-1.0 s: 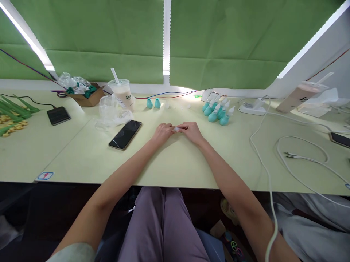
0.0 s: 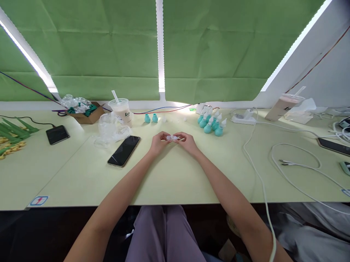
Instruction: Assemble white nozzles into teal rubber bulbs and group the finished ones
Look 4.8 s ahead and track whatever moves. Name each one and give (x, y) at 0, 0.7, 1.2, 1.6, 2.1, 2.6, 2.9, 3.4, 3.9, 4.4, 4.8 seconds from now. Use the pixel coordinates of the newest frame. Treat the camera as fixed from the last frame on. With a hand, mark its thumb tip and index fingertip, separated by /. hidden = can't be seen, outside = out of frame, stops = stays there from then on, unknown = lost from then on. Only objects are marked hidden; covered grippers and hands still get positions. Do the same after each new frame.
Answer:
small clear nozzle tip: hidden hidden (179, 124) (178, 123) (171, 126) (177, 141) (176, 142) (176, 141) hidden hidden hidden
right hand: (174, 141)/(173, 137) (174, 142)/(174, 138) (179, 124)/(180, 121) (179, 123)/(178, 123) (172, 126)/(170, 127) (178, 141)/(177, 141) (177, 141)/(175, 141) (176, 141)/(176, 142) (176, 141)/(174, 141) (176, 142)/(174, 140) (177, 140)/(175, 136)

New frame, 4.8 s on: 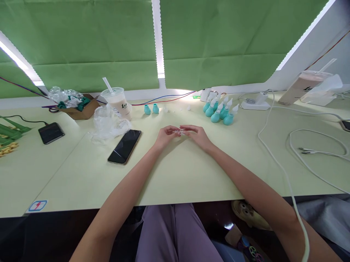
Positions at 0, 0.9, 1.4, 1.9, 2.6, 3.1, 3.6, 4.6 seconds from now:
translucent white nozzle: (179, 132) (180, 133) (180, 133) (180, 133) (182, 134) (181, 133) (187, 129) (191, 126)
left hand: (182, 133)/(180, 131) (184, 135)/(182, 130) (185, 135)/(182, 130) (185, 134)/(182, 132) (181, 132)/(184, 130) (181, 132)/(183, 130) (164, 119)/(162, 113) (163, 111)/(164, 108)
right hand: (183, 132)/(180, 128) (184, 131)/(180, 128) (185, 132)/(179, 130) (185, 132)/(180, 129) (185, 133)/(180, 133) (185, 132)/(179, 132) (188, 128)/(185, 132) (191, 122)/(186, 126)

